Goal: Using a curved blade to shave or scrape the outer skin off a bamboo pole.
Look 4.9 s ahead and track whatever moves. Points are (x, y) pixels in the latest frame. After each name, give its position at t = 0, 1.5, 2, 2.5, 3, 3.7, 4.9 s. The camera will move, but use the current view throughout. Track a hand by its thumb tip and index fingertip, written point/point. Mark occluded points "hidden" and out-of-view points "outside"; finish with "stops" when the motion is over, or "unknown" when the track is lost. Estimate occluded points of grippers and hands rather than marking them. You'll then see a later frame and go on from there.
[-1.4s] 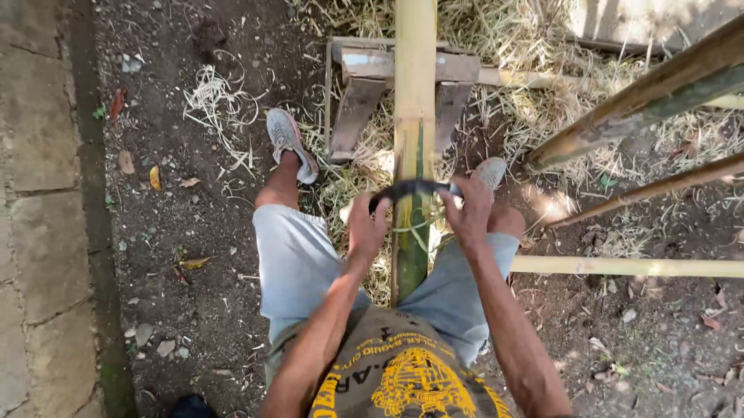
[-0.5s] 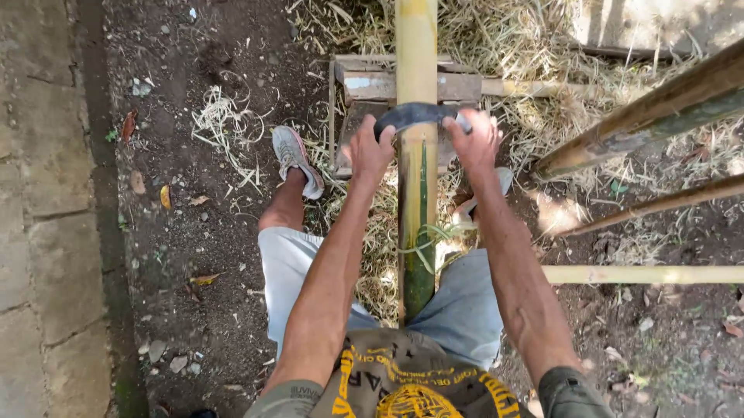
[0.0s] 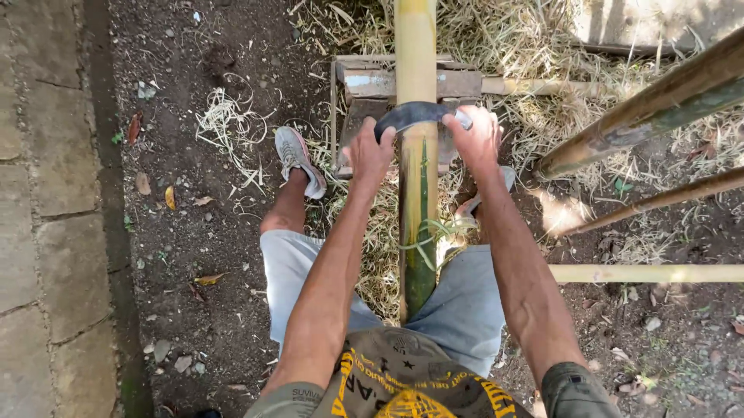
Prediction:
curved sickle blade: (418, 111) (422, 167) (426, 206) (426, 175) (428, 140) (429, 224) (433, 217)
left hand: (389, 132)/(381, 137) (392, 182)/(383, 185) (395, 223)/(387, 226) (395, 190)/(392, 196) (397, 150)/(390, 153) (399, 241)/(390, 242) (403, 235)/(394, 239)
right hand: (445, 120)/(456, 124) (451, 174)/(462, 163) (452, 213)/(461, 205) (454, 183)/(457, 169) (458, 153)/(464, 143) (452, 232)/(460, 219) (458, 224)/(463, 212)

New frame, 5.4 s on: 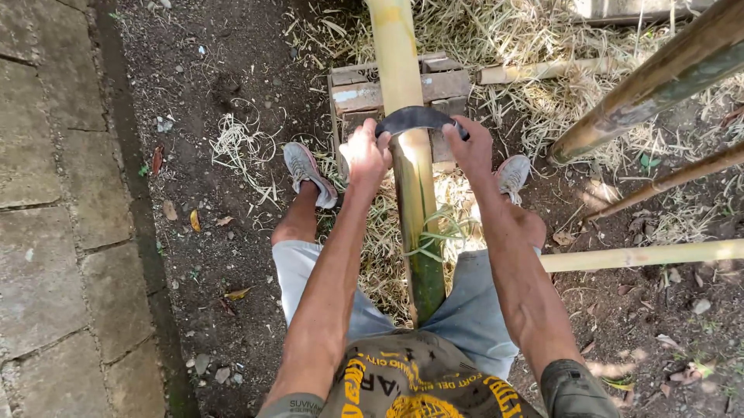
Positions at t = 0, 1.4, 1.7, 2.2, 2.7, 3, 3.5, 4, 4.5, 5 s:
curved sickle blade: (418, 116) (417, 144) (420, 203) (416, 224) (402, 162) (403, 228) (398, 152) (405, 232) (423, 226) (541, 176)
left hand: (387, 135)/(377, 133) (384, 164)/(376, 168) (389, 220)/(385, 222) (390, 245)/(382, 247) (371, 178)/(368, 184) (378, 251)/(374, 247) (369, 178)/(366, 183) (380, 261)/(378, 263) (393, 245)/(386, 240) (444, 261)/(416, 209)
right hand: (445, 129)/(450, 120) (444, 154)/(450, 147) (450, 208)/(456, 199) (453, 230)/(456, 217) (435, 168)/(443, 166) (439, 236)/(446, 226) (428, 156)/(440, 149) (436, 231)/(444, 218) (446, 233)/(451, 220) (526, 227)/(523, 234)

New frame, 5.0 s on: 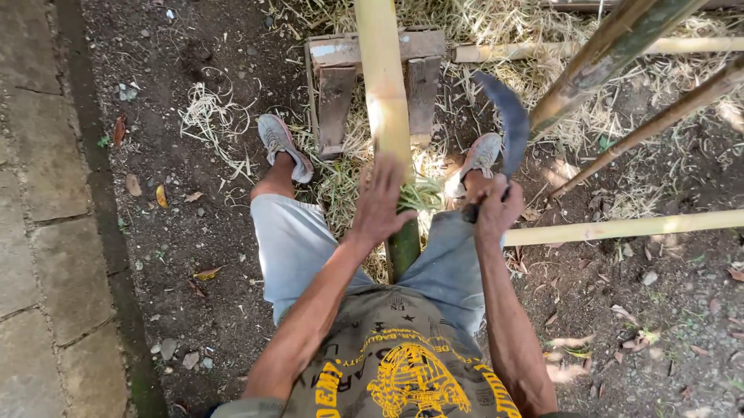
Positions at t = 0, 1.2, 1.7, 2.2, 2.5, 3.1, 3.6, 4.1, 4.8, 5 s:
curved sickle blade: (514, 125) (562, 241) (515, 253) (539, 254) (541, 226) (540, 241) (525, 225) (504, 227) (477, 217) (468, 208)
thick half-peeled bamboo pole: (388, 122) (388, 122) (385, 106) (384, 104) (391, 96) (377, 104) (379, 103) (383, 117) stops
bunch of green bamboo shavings: (420, 195) (330, 154) hidden hidden hidden hidden hidden hidden hidden hidden
left hand: (423, 211)/(395, 159) (333, 175)/(314, 162) (421, 205)/(365, 186) (420, 204)/(375, 192) (424, 206)/(376, 189) (404, 162)/(366, 144) (408, 145)/(376, 130) (425, 244)/(388, 239) (423, 246)/(391, 241) (423, 247)/(392, 243)
right hand: (500, 177)/(497, 185) (536, 260)/(532, 266) (496, 273)/(491, 283) (514, 266)/(511, 277) (515, 248)/(515, 257) (520, 259)/(521, 270) (509, 250)/(508, 262) (494, 227)/(506, 227) (463, 224)/(473, 218) (459, 222)/(468, 221)

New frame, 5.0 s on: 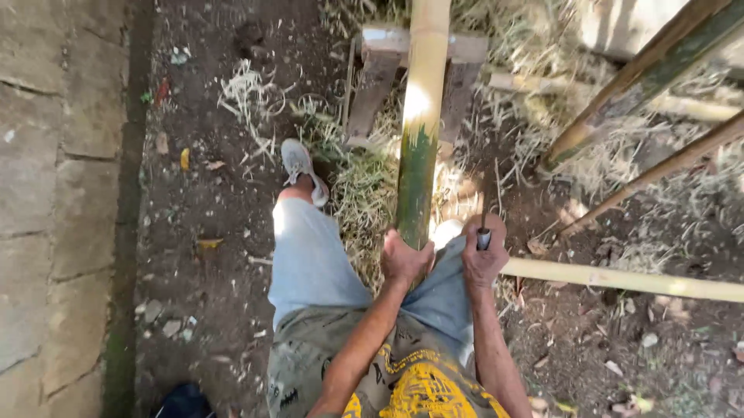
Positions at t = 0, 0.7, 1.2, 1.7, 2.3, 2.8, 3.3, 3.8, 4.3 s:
curved sickle blade: (484, 215) (491, 199) (457, 111) (421, 111) (414, 149) (417, 212) (423, 119) (414, 145) (421, 196)
left hand: (433, 245)/(402, 237) (427, 246)/(394, 229) (382, 148)/(371, 135) (395, 116)/(391, 117) (389, 157)/(384, 155) (394, 221)/(389, 220) (395, 130)/(389, 138) (385, 153)/(384, 149) (390, 208)/(385, 213)
right hand: (472, 227)/(482, 228) (471, 224)/(480, 222) (472, 153)/(469, 158) (448, 122)/(450, 116) (432, 157)/(445, 159) (433, 219)/(444, 215) (444, 130)/(454, 128) (436, 155)/(447, 155) (440, 210)/(454, 196)

